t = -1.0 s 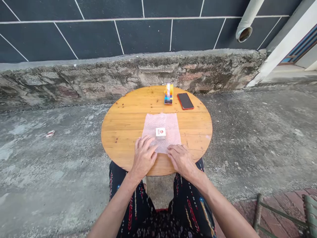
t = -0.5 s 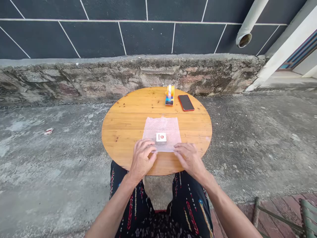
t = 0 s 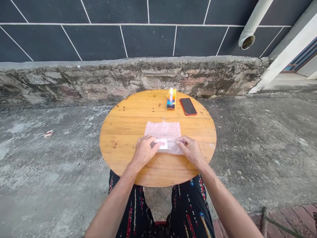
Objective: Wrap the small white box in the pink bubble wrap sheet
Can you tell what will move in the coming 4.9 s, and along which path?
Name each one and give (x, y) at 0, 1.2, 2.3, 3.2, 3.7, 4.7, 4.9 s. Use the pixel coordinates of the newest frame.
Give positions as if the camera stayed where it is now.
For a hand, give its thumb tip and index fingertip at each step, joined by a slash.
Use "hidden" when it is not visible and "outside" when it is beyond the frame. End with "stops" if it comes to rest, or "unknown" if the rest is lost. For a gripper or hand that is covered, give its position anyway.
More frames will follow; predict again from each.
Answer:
left hand: (160, 143)/(159, 145) (159, 142)/(159, 143) (157, 140)/(157, 140) (150, 149)/(147, 148) (155, 145)/(152, 145) (156, 143)/(148, 137) (156, 143)/(152, 143)
right hand: (177, 141)/(176, 143) (178, 151)/(174, 149) (163, 154)/(158, 144) (162, 153)/(159, 147) stops

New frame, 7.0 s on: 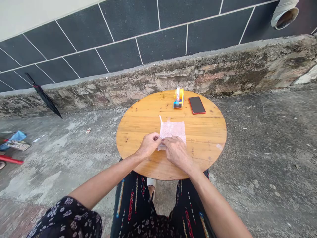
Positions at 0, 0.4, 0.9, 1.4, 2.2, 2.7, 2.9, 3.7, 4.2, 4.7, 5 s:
left hand: (163, 139)/(161, 141) (159, 144)/(165, 143) (161, 145)/(165, 145) (163, 144)/(166, 145) (160, 145)/(166, 146) (162, 145)/(164, 148) stops
right hand: (168, 147)/(163, 146) (172, 147)/(165, 147) (172, 146)/(165, 146) (172, 144)/(165, 142) (172, 143)/(165, 139) (183, 142)/(181, 141) (190, 150)/(193, 147) (174, 142)/(177, 147) (173, 142)/(176, 145) stops

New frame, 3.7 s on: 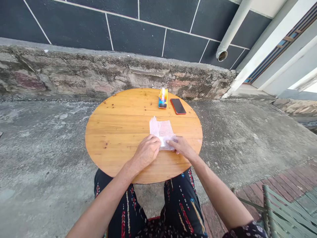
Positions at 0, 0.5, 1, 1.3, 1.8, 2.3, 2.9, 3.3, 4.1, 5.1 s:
left hand: (158, 145)/(160, 149) (158, 145)/(161, 150) (158, 145)/(162, 149) (159, 145)/(162, 149) (159, 145)/(162, 148) (159, 146)/(162, 148) (155, 147)/(161, 148) (156, 147)/(161, 144) (159, 143)/(159, 146) (158, 143)/(158, 143)
right hand: (168, 141)/(170, 146) (166, 142)/(169, 144) (167, 143)/(168, 143) (167, 143)/(167, 143) (165, 145)/(163, 142) (163, 150)/(160, 136) (165, 145)/(159, 136) (162, 144)/(159, 134) (164, 145)/(159, 134) (168, 138)/(162, 132)

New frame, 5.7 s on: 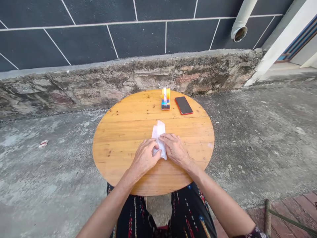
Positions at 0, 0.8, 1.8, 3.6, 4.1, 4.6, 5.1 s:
left hand: (159, 151)/(159, 151) (158, 151)/(159, 150) (158, 150)/(159, 149) (157, 152)/(158, 140) (157, 148)/(160, 143) (156, 146)/(158, 141) (154, 139)/(152, 144)
right hand: (166, 143)/(159, 140) (168, 145)/(161, 142) (162, 155)/(160, 144) (159, 149)/(161, 150) (160, 148)/(159, 143) (158, 154)/(161, 147) (159, 155)/(162, 147)

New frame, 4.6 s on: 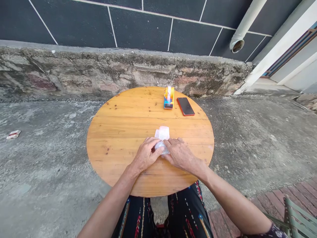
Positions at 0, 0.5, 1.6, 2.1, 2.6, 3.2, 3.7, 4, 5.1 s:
small white box: hidden (162, 149) (162, 147) (161, 143) (161, 138) (161, 136) (161, 142) stops
left hand: (161, 146)/(163, 141) (158, 137)/(155, 143) (158, 141)/(156, 142) (153, 139)/(153, 140) (159, 140)/(160, 135) (159, 136)/(158, 131) (161, 142)/(159, 143) (160, 142)/(160, 142) (163, 141)/(158, 142)
right hand: (162, 153)/(165, 147) (163, 155)/(165, 147) (164, 155)/(164, 145) (162, 146)/(169, 143) (160, 140)/(160, 137) (162, 134)/(162, 132) (164, 141)/(162, 139) (169, 148)/(168, 136) (169, 151)/(168, 152)

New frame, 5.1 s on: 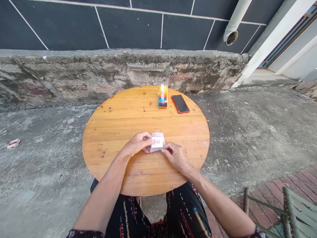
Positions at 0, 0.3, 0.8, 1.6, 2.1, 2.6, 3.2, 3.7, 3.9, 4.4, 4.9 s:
left hand: (157, 140)/(153, 141) (154, 142)/(152, 138) (153, 151)/(154, 137) (154, 156)/(153, 141) (157, 152)/(159, 144) stops
right hand: (163, 149)/(163, 151) (164, 151)/(163, 146) (164, 151)/(161, 138) (165, 157)/(163, 143) (168, 137)/(166, 136) (157, 131)/(163, 135) (156, 135)/(158, 134) (156, 133)/(158, 135) (157, 134)/(157, 136) (157, 136)/(158, 139) (157, 139)/(158, 142)

